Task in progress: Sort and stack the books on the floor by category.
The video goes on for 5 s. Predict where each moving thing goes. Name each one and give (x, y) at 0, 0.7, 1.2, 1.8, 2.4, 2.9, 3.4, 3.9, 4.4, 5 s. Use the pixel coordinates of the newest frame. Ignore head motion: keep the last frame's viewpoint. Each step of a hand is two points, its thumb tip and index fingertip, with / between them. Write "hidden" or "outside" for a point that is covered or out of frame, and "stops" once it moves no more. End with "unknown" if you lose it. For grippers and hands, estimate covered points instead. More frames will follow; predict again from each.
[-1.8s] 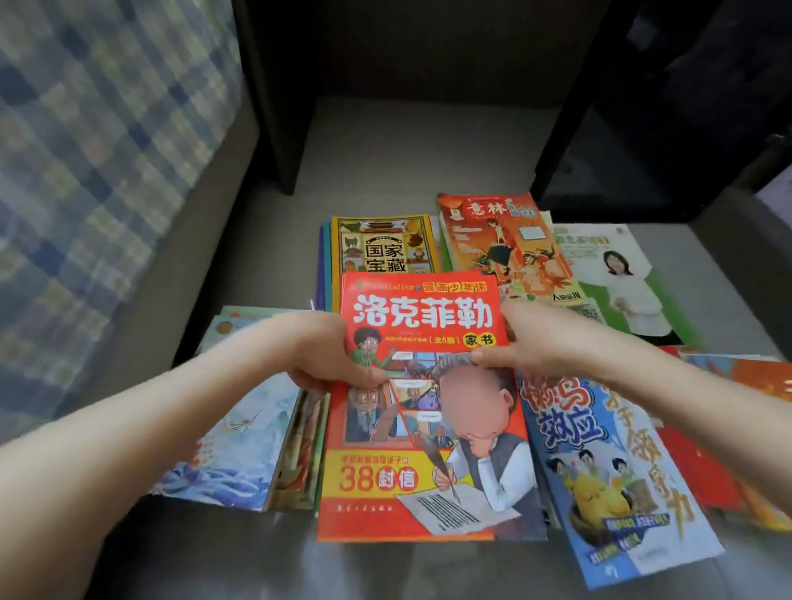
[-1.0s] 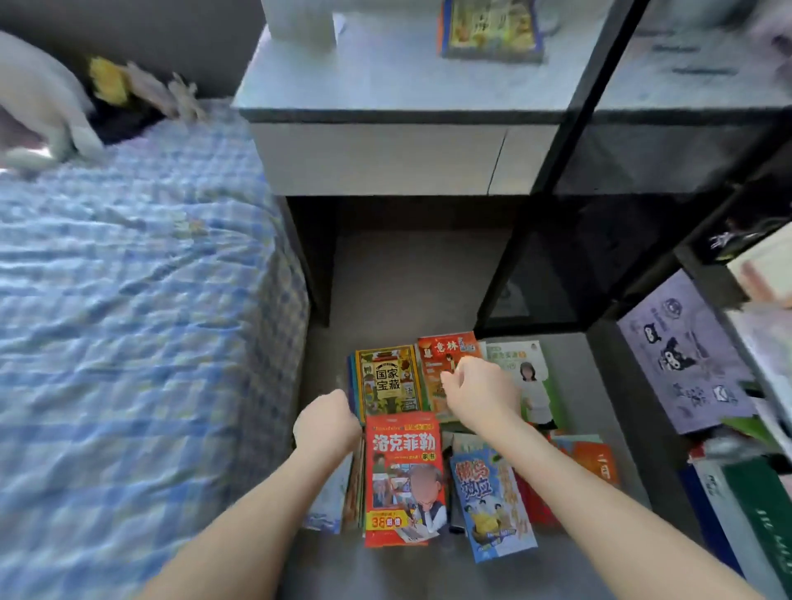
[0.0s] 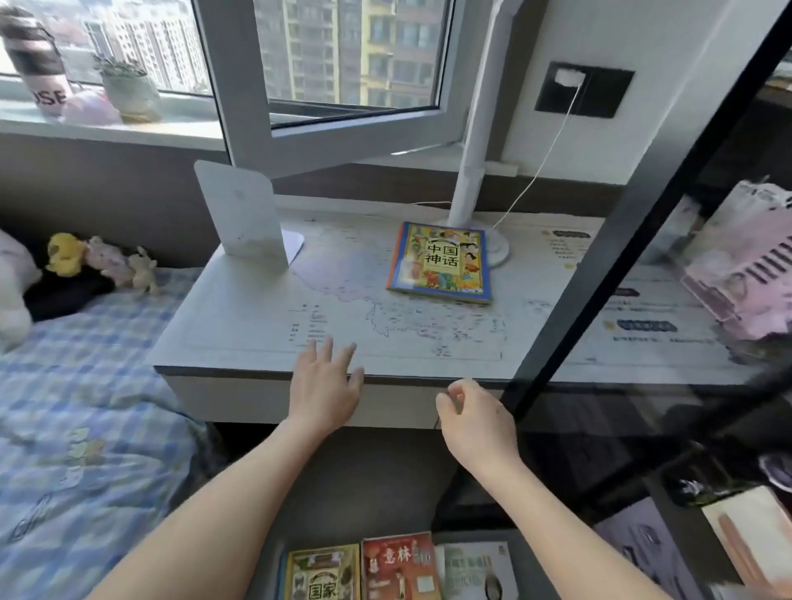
blue and yellow Chinese mythology books: (441, 260) (439, 261) (426, 269) (407, 548) outside (318, 599) stops
green and white English workbook set: (478, 573) (478, 573) (478, 573) (478, 573) (478, 573) (478, 573) (478, 573) outside (480, 595) (483, 597)
left hand: (358, 361)/(349, 335) (349, 318)/(327, 298) (350, 320)/(327, 301) (314, 436)/(320, 427) outside outside outside outside outside/(418, 582) outside/(419, 580)
right hand: (443, 385)/(449, 380) (462, 275)/(486, 287) (434, 279)/(440, 279) outside/(433, 584) outside outside outside outside outside outside

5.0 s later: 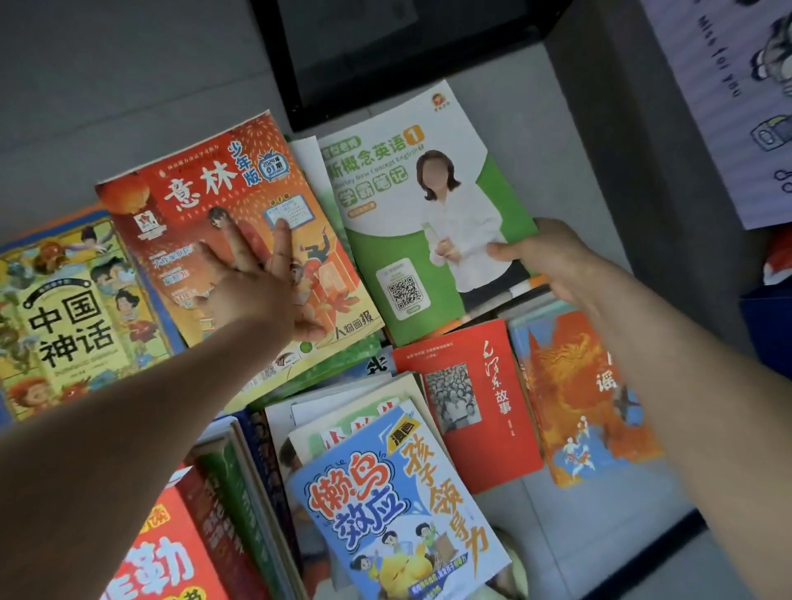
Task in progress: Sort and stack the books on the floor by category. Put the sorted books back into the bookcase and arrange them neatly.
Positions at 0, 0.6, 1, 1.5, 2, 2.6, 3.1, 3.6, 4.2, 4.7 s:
green and white English workbook set: (423, 213) outside hidden hidden hidden hidden hidden hidden hidden hidden
left hand: (331, 331)/(279, 215) (478, 337)/(399, 400) unknown

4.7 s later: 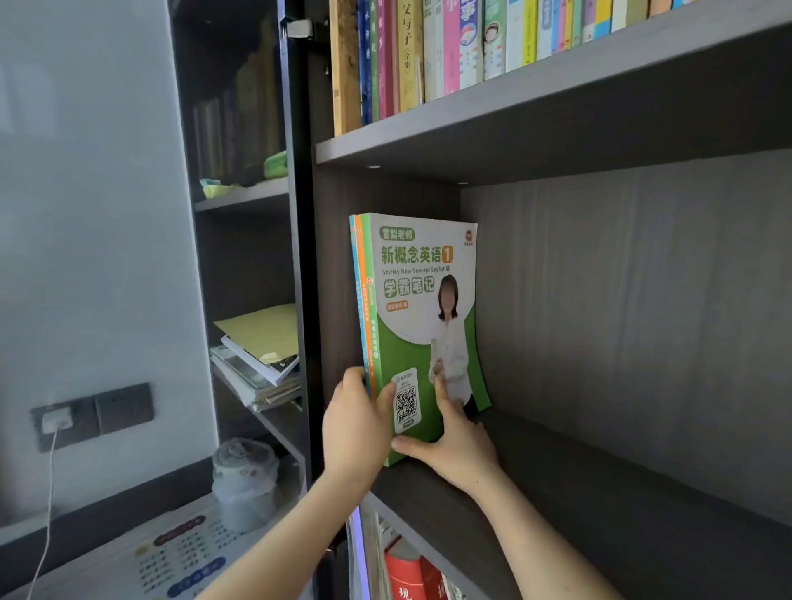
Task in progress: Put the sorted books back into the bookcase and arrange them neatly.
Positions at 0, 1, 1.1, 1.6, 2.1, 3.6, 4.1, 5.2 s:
green and white English workbook set: (418, 332) (396, 325) stops
left hand: (391, 374)/(373, 373) outside outside unknown
right hand: (387, 436)/(440, 359) (350, 577)/(421, 489) outside/(371, 594) unknown

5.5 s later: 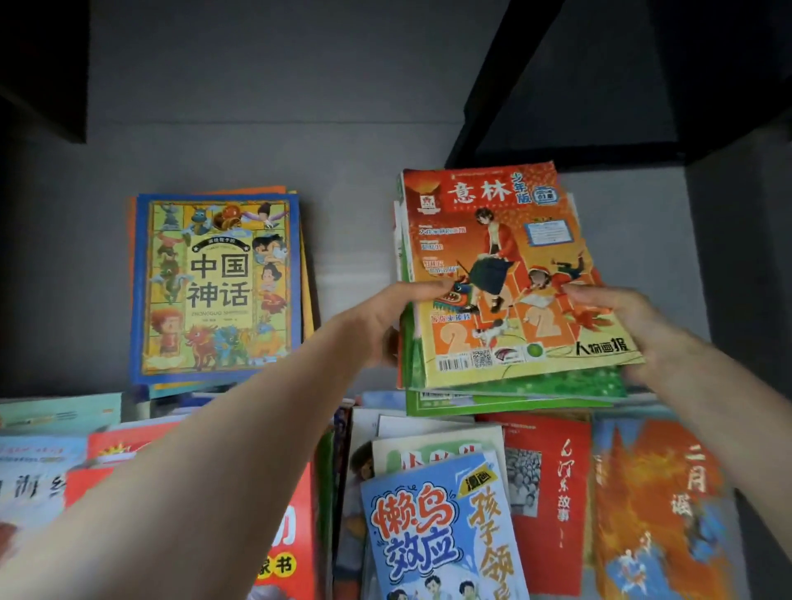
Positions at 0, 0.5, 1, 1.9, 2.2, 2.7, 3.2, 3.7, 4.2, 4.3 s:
red-orange Yilin magazine: (514, 272) (622, 369) hidden hidden hidden hidden hidden hidden hidden hidden
stack of green-spined magazines: (514, 393) (539, 565) hidden hidden hidden hidden hidden hidden hidden hidden
left hand: (458, 293)/(438, 322) (512, 353)/(483, 375) unknown
right hand: (557, 295)/(544, 307) (697, 459)/(640, 439) unknown

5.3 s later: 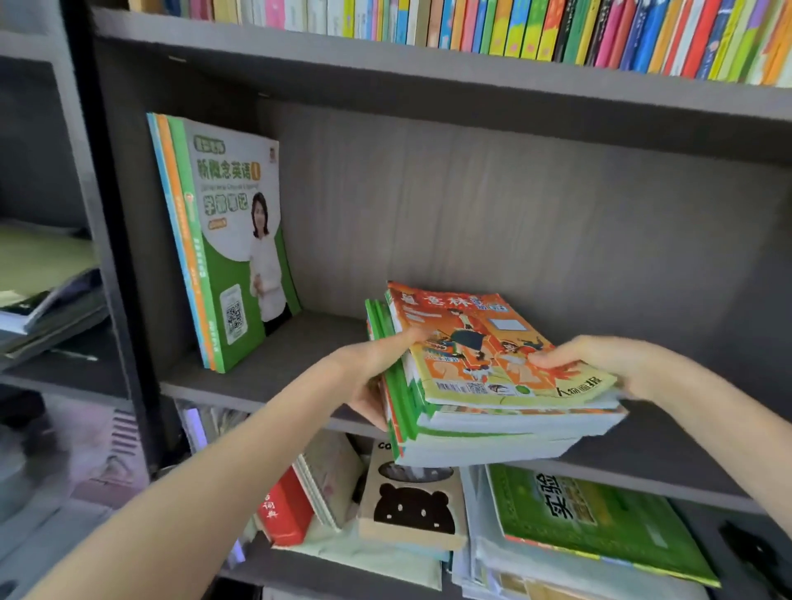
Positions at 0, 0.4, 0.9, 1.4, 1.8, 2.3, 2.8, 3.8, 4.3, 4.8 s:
red-orange Yilin magazine: (489, 346) (494, 341) (590, 362) (671, 439) (721, 457) stops
stack of green-spined magazines: (470, 427) (438, 422) (485, 442) (420, 400) (420, 400) (420, 400) (420, 400) (420, 400) (420, 400) (492, 376)
Yilin magazine with girl and cat cover: hidden hidden (496, 362) (496, 362) (508, 357) (484, 355) (468, 348) (472, 334) (377, 376) (286, 457)
left hand: (435, 332)/(423, 379) (403, 358)/(402, 388) (401, 362)/(392, 359) (402, 360)/(408, 342) (410, 364)/(431, 360) (402, 410)/(415, 363) (442, 426)/(460, 375) (450, 431)/(461, 389) (345, 379)/(359, 369) (235, 438)/(235, 436)
right hand: (517, 373)/(529, 375) (488, 441)/(454, 350) (713, 445)/(648, 388) (652, 427)/(628, 366) (461, 433)/(459, 379) (467, 456)/(460, 366) (475, 424)/(462, 353) (496, 366)/(481, 351) (350, 487)/(339, 388) (459, 470)/(433, 404)

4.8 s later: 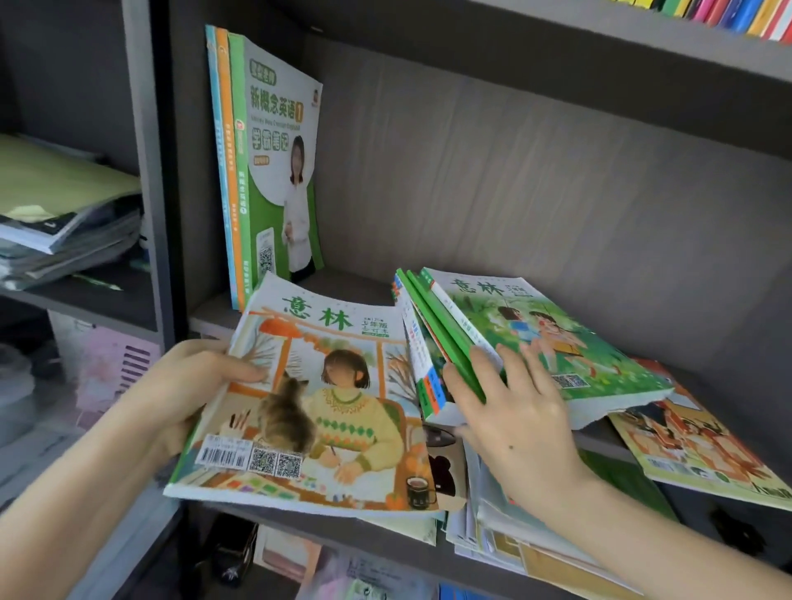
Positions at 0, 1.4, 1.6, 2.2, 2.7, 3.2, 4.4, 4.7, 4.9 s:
stack of green-spined magazines: (526, 346) (589, 373) (597, 373) (597, 317) (637, 308) (642, 310) (675, 374) (758, 377) (758, 377)
Yilin magazine with girl and cat cover: (316, 402) (367, 380) (364, 377) (460, 249) (517, 399) (564, 403) (431, 303) (382, 267) (359, 251)
left hand: (270, 377)/(269, 376) (314, 376)/(327, 371) (313, 371)/(327, 370) (448, 294)/(400, 245) (491, 408)/(490, 393) (572, 413)/(573, 422) unknown
right hand: (481, 433)/(465, 367) (595, 470)/(578, 408) (611, 441)/(591, 388) (630, 329)/(672, 327) (668, 293)/(699, 304) (667, 296)/(697, 310) (616, 377)/(596, 346) (473, 229)/(428, 260) (425, 242)/(425, 244)

